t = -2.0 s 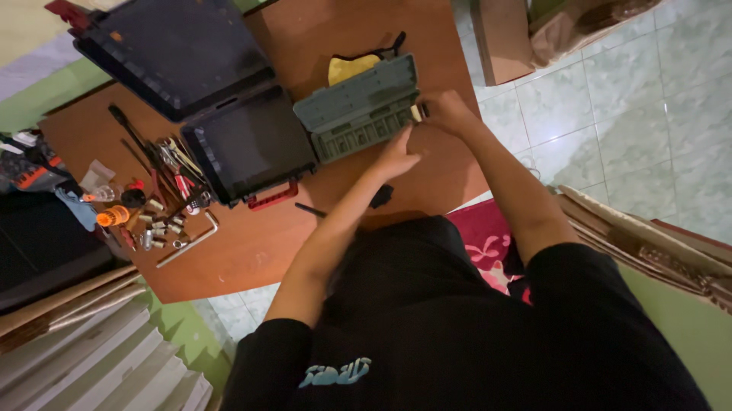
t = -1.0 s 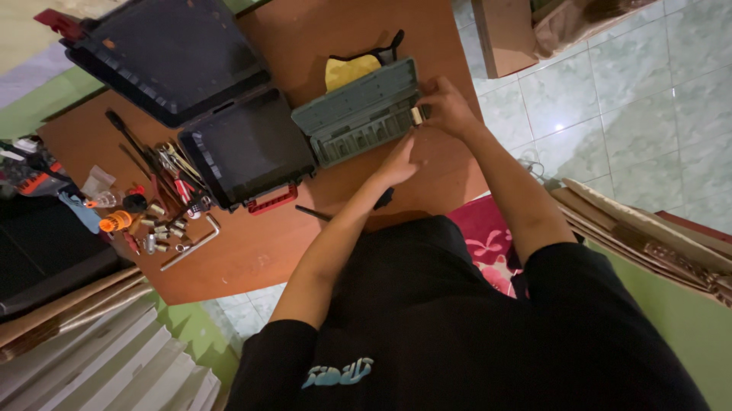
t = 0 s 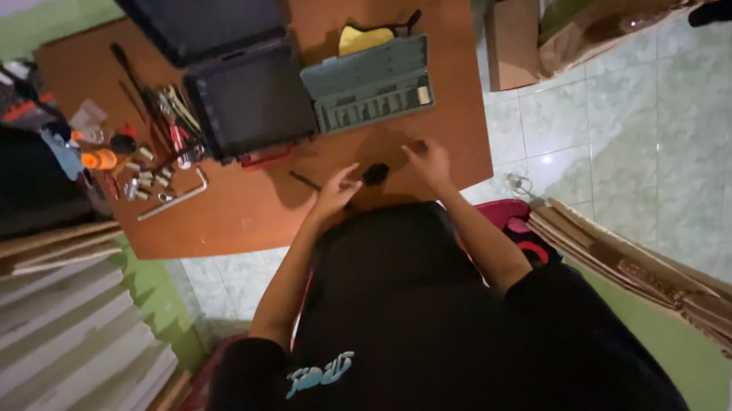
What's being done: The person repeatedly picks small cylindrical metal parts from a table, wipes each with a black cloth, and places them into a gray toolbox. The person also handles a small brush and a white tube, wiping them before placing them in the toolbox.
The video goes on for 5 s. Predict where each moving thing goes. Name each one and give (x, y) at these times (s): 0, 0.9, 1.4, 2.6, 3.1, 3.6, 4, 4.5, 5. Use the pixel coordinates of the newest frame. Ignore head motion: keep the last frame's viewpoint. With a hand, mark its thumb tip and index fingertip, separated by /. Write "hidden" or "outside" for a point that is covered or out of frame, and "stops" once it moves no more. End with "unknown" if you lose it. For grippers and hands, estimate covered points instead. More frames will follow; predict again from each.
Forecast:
small black cloth: (375, 175) (347, 187) (269, 280) (182, 316) (168, 291) (170, 229) (152, 222) (149, 220) (143, 216)
left hand: (359, 185)/(357, 165) (310, 244)/(303, 229) (274, 291)/(265, 278) (215, 297)/(215, 291) (196, 279)/(191, 271) (149, 258)/(147, 249) (137, 235)/(129, 225) (138, 224)/(125, 211) (149, 213)/(140, 200)
right hand: (404, 148)/(417, 140) (357, 173)/(366, 168) (292, 257)/(290, 241) (216, 288)/(220, 282) (210, 264)/(214, 259) (205, 209)/(205, 203) (193, 206)/(196, 200) (189, 204)/(196, 202) (186, 204)/(195, 205)

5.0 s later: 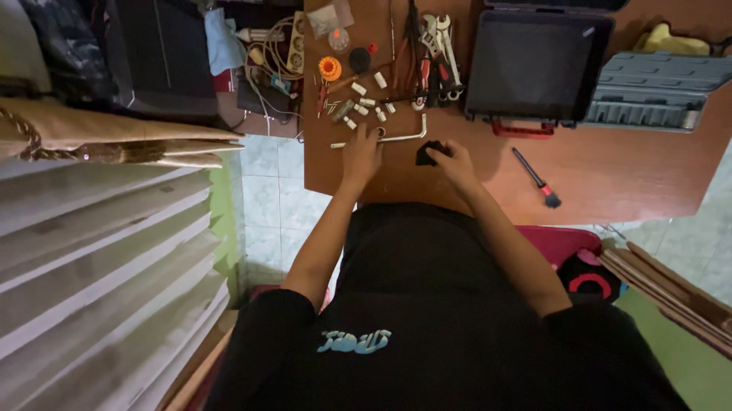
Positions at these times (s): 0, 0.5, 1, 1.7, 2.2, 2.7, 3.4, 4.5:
small black cloth: (429, 153) (433, 154) (452, 169) (484, 199) (508, 201) (502, 199) (518, 215) (518, 211)
silver metal socket: (380, 131) (379, 129) (410, 158) (478, 205) (505, 214) (482, 193) (497, 197) (528, 221)
left hand: (380, 147)/(378, 132) (377, 134)/(376, 130) (401, 150)/(403, 156) (469, 188)/(462, 200) (489, 213)/(488, 207) (474, 190)/(472, 191) (484, 197)/(487, 195) (512, 220)/(516, 216)
right hand: (431, 152)/(435, 156) (432, 152)/(434, 154) (455, 165)/(459, 166) (482, 204)/(489, 198) (510, 200)/(512, 196) (502, 208)/(508, 202) (518, 216)/(518, 201) (524, 204)/(511, 196)

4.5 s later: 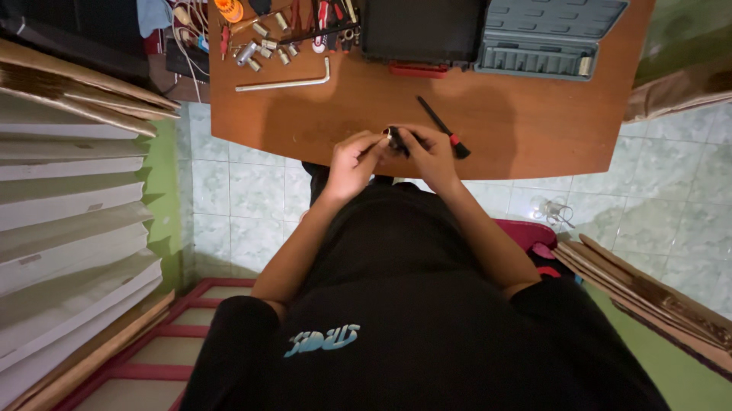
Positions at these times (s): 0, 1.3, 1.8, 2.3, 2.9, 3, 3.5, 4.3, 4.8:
small black cloth: (399, 142) (404, 142) (438, 126) (413, 138) (386, 151) (377, 162) (372, 160) (402, 142) (386, 157)
silver metal socket: (389, 136) (394, 137) (402, 140) (399, 139) (377, 143) (377, 145) (375, 141) (376, 141) (382, 140)
left hand: (384, 144)/(389, 141) (382, 151)/(390, 142) (388, 149)/(394, 142) (388, 146)/(392, 142) (370, 136)/(378, 144) (366, 142)/(377, 137) (372, 123)/(382, 140) (369, 125)/(387, 124) (375, 121)/(384, 132)
right hand: (402, 133)/(392, 127) (409, 136)/(395, 130) (426, 132)/(426, 117) (415, 148)/(412, 127) (396, 167)/(388, 145) (390, 182)/(380, 161) (383, 176)/(376, 159) (401, 148)/(406, 130) (392, 171)/(389, 150)

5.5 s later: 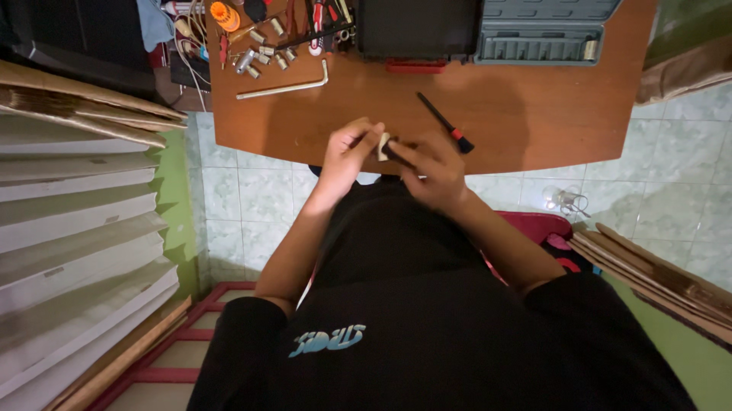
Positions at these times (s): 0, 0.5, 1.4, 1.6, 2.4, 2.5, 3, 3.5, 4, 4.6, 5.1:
small black cloth: (397, 153) (416, 130) (419, 135) (419, 138) (421, 131) (412, 123) (444, 117) (402, 124) (423, 123) (405, 131) (390, 132)
silver metal socket: (383, 145) (402, 130) (410, 133) (402, 132) (408, 128) (402, 126) (398, 122) (389, 120) (395, 127) (392, 123) (379, 126)
left hand: (380, 129)/(384, 144) (391, 129)/(400, 132) (398, 145)/(398, 133) (394, 142)/(397, 134) (401, 138)/(403, 131) (398, 131)/(400, 128) (383, 122)/(393, 121) (377, 122)/(386, 124) (381, 129)/(390, 130) (389, 130)/(397, 132) (377, 132)/(386, 134)
right hand: (403, 160)/(392, 141) (405, 142)/(404, 114) (414, 140)/(404, 126) (412, 140)/(407, 122) (414, 126)/(406, 116) (412, 134)/(409, 115) (437, 124)/(446, 103) (409, 144)/(405, 123) (429, 134)/(429, 116) (408, 136)/(407, 122) (393, 141)/(390, 126)

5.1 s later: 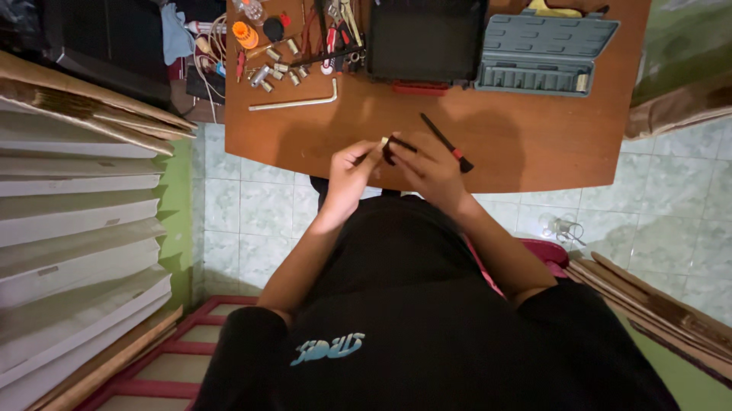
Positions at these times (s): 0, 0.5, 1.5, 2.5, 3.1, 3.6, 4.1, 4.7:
silver metal socket: (384, 143) (395, 155) (360, 169) (352, 178) (358, 186) (386, 190) (466, 174) (562, 149)
left hand: (382, 148)/(390, 150) (386, 161)/(388, 157) (354, 176)/(354, 170) (347, 179)/(347, 175) (356, 187)/(349, 176) (380, 188)/(378, 167) (452, 190)/(458, 162) (535, 162)/(540, 138)
right hand: (397, 157)/(395, 142) (407, 152)/(397, 144) (388, 151)/(384, 143) (386, 169)/(382, 150) (367, 199)/(355, 177) (392, 201)/(384, 180) (464, 183)/(467, 161) (562, 161)/(558, 138)

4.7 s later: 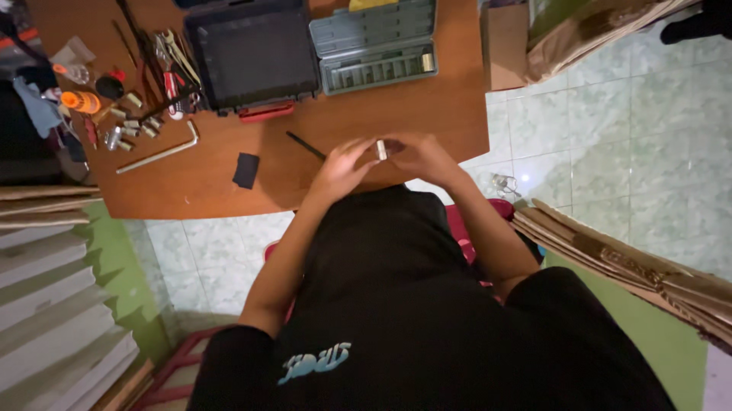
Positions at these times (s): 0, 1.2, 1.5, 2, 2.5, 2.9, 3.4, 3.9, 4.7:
silver metal socket: (381, 150) (411, 71) (410, 72) (410, 75) (410, 77) (409, 68) stops
left hand: (375, 162)/(373, 137) (412, 121)/(398, 87) (406, 123)/(405, 90) (420, 122)/(407, 88) (423, 125)/(418, 97) (409, 132)/(400, 96) (360, 159)/(348, 132) (334, 170)/(318, 148) (273, 219)/(257, 198)
right hand: (392, 157)/(381, 136) (419, 88)/(410, 70) (419, 89)/(410, 72) (418, 92)/(411, 78) (418, 94)/(412, 80) (427, 84)/(422, 64) (406, 129)/(406, 121) (373, 140)/(371, 130) (304, 174)/(299, 168)

